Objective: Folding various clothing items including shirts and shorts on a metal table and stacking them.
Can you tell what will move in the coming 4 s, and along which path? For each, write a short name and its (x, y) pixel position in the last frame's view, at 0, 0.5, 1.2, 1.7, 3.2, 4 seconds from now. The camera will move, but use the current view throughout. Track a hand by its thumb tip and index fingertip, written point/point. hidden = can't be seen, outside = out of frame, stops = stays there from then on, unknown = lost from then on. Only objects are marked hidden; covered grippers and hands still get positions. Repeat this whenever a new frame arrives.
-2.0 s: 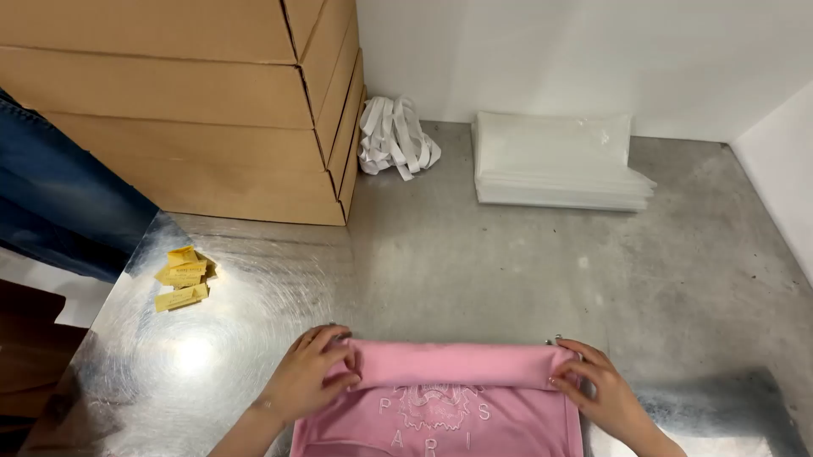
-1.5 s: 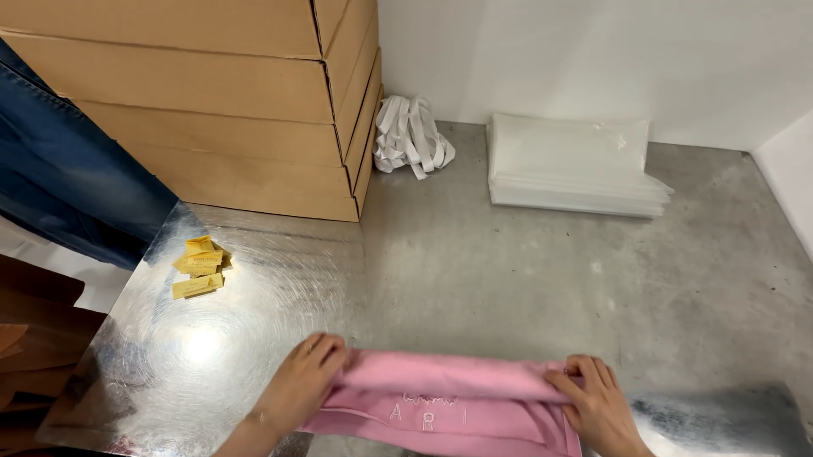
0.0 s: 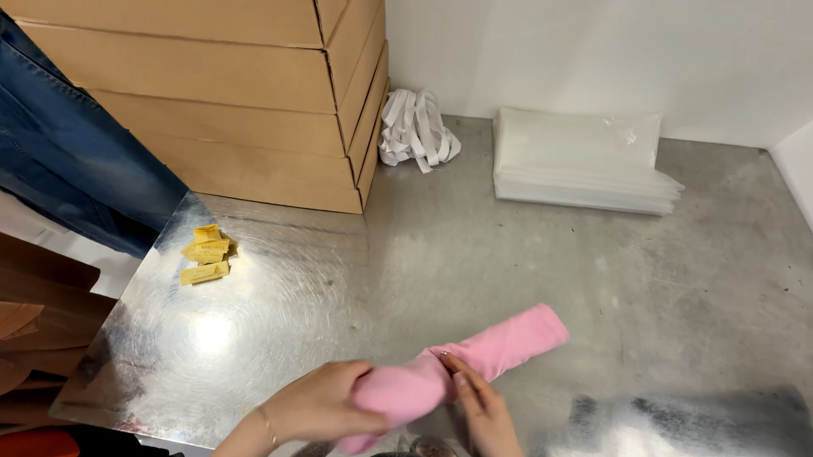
pink printed shirt: (451, 368) (547, 333) (522, 291) (528, 302) (811, 149) hidden
left hand: (388, 430)/(371, 403) (542, 384)/(557, 335) (519, 360)/(519, 304) (528, 357)/(535, 306) (552, 251)/(554, 254) (175, 411)/(209, 370)
right hand: (457, 378)/(445, 357) (521, 373)/(504, 367) (483, 302)/(547, 282) (565, 283)/(586, 274) (751, 188)/(785, 161) (431, 322)/(411, 324)

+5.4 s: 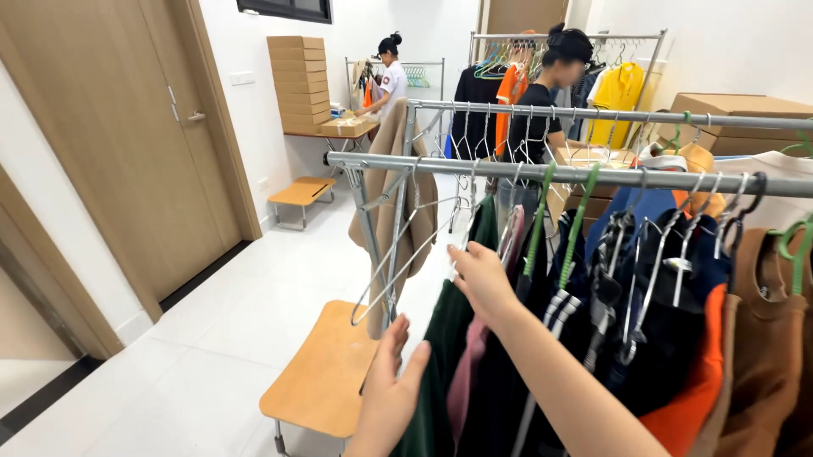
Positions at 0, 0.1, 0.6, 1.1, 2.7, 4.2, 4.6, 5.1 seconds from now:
dark green shirt: (445, 336) (444, 325) (432, 315) (422, 335) outside hidden hidden hidden
white wire hanger: (466, 228) (458, 229) (468, 261) (481, 355) hidden hidden hidden hidden
left hand: (421, 346)/(403, 317) (428, 319)/(412, 292) (416, 367)/(453, 299) (419, 416)/(426, 423) outside outside outside unknown
right hand: (452, 245)/(466, 244) (451, 224)/(452, 229) (460, 251)/(453, 256) (462, 297)/(465, 313) outside unknown

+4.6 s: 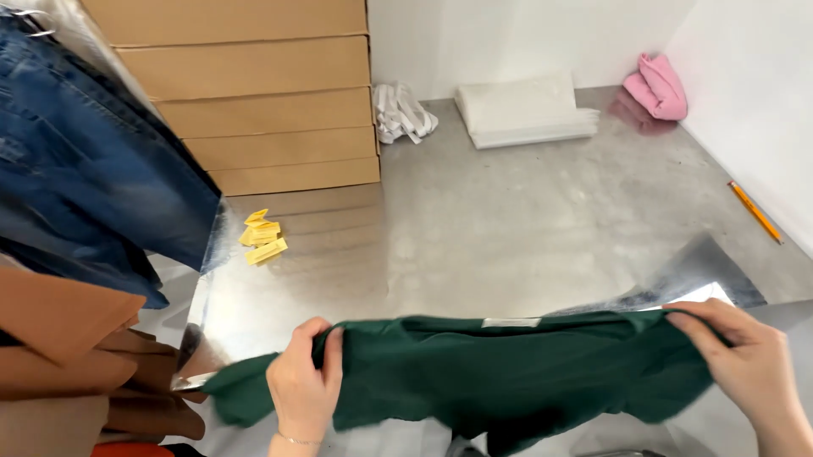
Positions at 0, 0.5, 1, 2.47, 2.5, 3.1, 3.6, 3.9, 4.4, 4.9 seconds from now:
dark green shirt: (489, 374) (556, 210) (504, 201) (485, 214) (485, 213) (479, 218) (493, 211) (525, 202) (536, 198) (522, 214)
left hand: (332, 333)/(327, 330) (413, 141)/(407, 145) (421, 180)/(413, 182) (370, 256)/(362, 265) (366, 256)/(357, 265) (337, 269)/(325, 293) (362, 213)/(363, 213) (513, 203)/(500, 202) (466, 199)/(457, 185) (449, 206)/(442, 186)
right hand: (673, 318)/(667, 313) (685, 135)/(684, 131) (551, 158)/(551, 163) (497, 229)/(497, 218) (497, 229)/(497, 218) (501, 234)/(502, 226) (501, 229)/(501, 218) (504, 232)/(504, 216) (505, 218)/(511, 197) (522, 220)/(521, 202)

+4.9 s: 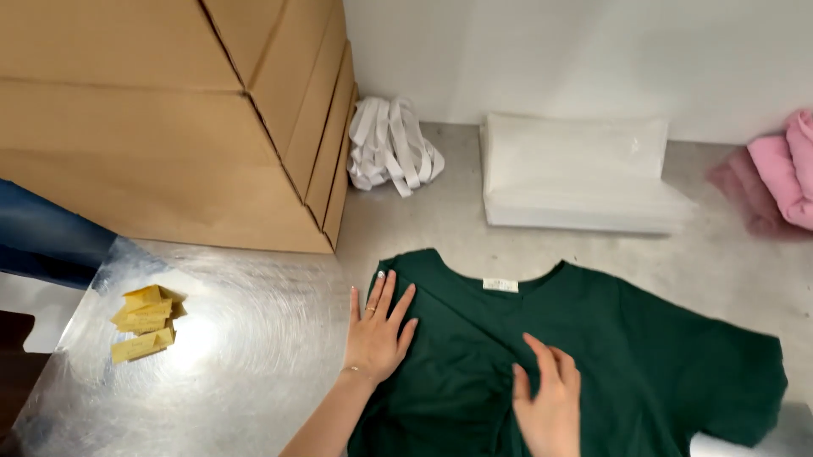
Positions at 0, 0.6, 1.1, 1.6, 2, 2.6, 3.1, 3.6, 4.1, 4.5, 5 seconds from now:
dark green shirt: (521, 368) (518, 417) (527, 407) (545, 414) (528, 437) (519, 415) (516, 411) (507, 401) (499, 376) (504, 375) (504, 412)
left hand: (415, 320)/(413, 285) (428, 368)/(422, 326) (423, 356)/(418, 317) (609, 381)/(621, 386) (549, 400)/(548, 393) (493, 401)/(509, 399) (526, 390)/(525, 426) (498, 401)/(498, 411) (378, 288)/(344, 283) (399, 284)/(391, 274) (390, 324)/(388, 322)
right hand: (520, 367)/(527, 337) outside/(581, 435) (753, 401)/(760, 416) (730, 394)/(736, 383) outside/(636, 426) outside (628, 341)/(625, 309) (602, 290)/(609, 289) (596, 297)/(607, 292) (613, 296)/(611, 284) (618, 340)/(620, 324)

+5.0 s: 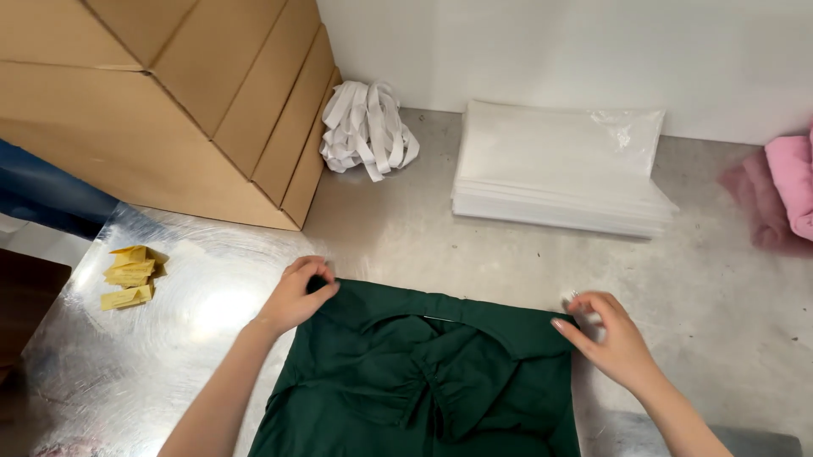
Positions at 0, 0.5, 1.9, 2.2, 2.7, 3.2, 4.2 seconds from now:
dark green shirt: (429, 381) (425, 404) outside outside outside outside outside
left hand: (333, 287)/(333, 286) (303, 329)/(323, 332) (290, 380)/(291, 372) outside/(266, 440) (264, 415)/(273, 403) (272, 448)/(264, 448) outside/(257, 452)
right hand: (559, 326)/(567, 310) (563, 378)/(548, 376) (546, 431)/(533, 421) outside outside/(543, 447) outside outside

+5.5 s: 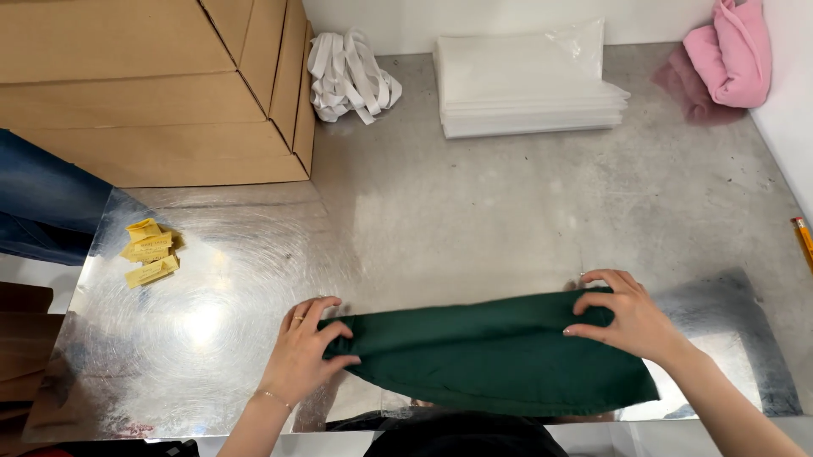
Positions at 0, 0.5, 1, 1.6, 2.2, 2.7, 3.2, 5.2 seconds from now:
dark green shirt: (480, 352) (474, 322) (465, 336) (476, 337) (547, 315) (574, 307) (604, 285) (692, 70)
left hand: (358, 361)/(346, 343) (348, 318)/(348, 309) (362, 353)/(345, 340) (349, 389)/(345, 358) (582, 289)/(568, 309) (557, 330)/(525, 311) (600, 297)/(580, 278) unknown
right hand: (570, 334)/(579, 322) (568, 299)/(567, 282) (559, 326)/(551, 287) (576, 355)/(561, 327) (532, 334)/(499, 332) (587, 329)/(579, 331) (602, 331)/(618, 316) (690, 118)/(709, 89)

